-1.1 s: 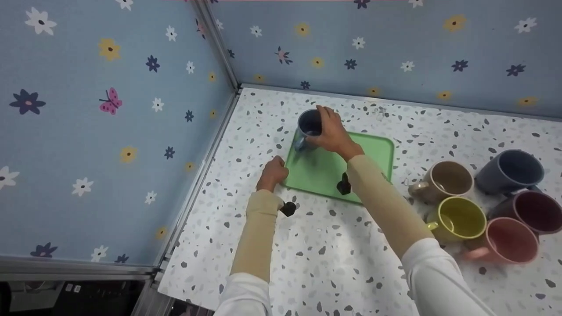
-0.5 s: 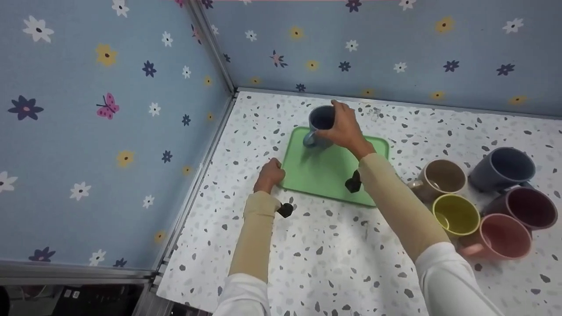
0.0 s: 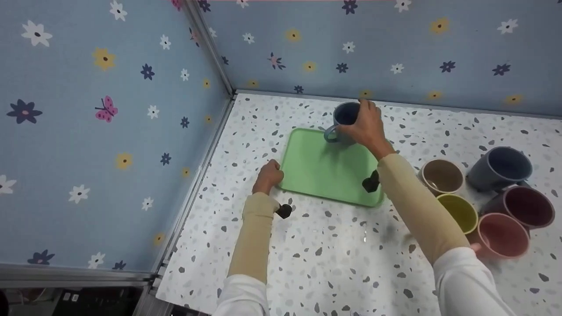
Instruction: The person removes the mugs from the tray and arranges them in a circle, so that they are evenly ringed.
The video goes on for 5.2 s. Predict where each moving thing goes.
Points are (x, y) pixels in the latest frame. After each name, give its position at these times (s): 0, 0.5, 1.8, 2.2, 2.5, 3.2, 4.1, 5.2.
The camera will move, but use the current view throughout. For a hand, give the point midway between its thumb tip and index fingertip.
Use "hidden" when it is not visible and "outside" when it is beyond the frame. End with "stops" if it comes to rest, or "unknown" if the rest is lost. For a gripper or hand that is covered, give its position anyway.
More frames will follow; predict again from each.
blue mug: (346, 122) (373, 123) (419, 137) (431, 143) (442, 145) (456, 152) (458, 156) (460, 156)
right hand: (342, 109) (368, 109) (415, 122) (428, 126) (439, 130) (452, 139) (457, 145) (466, 147)

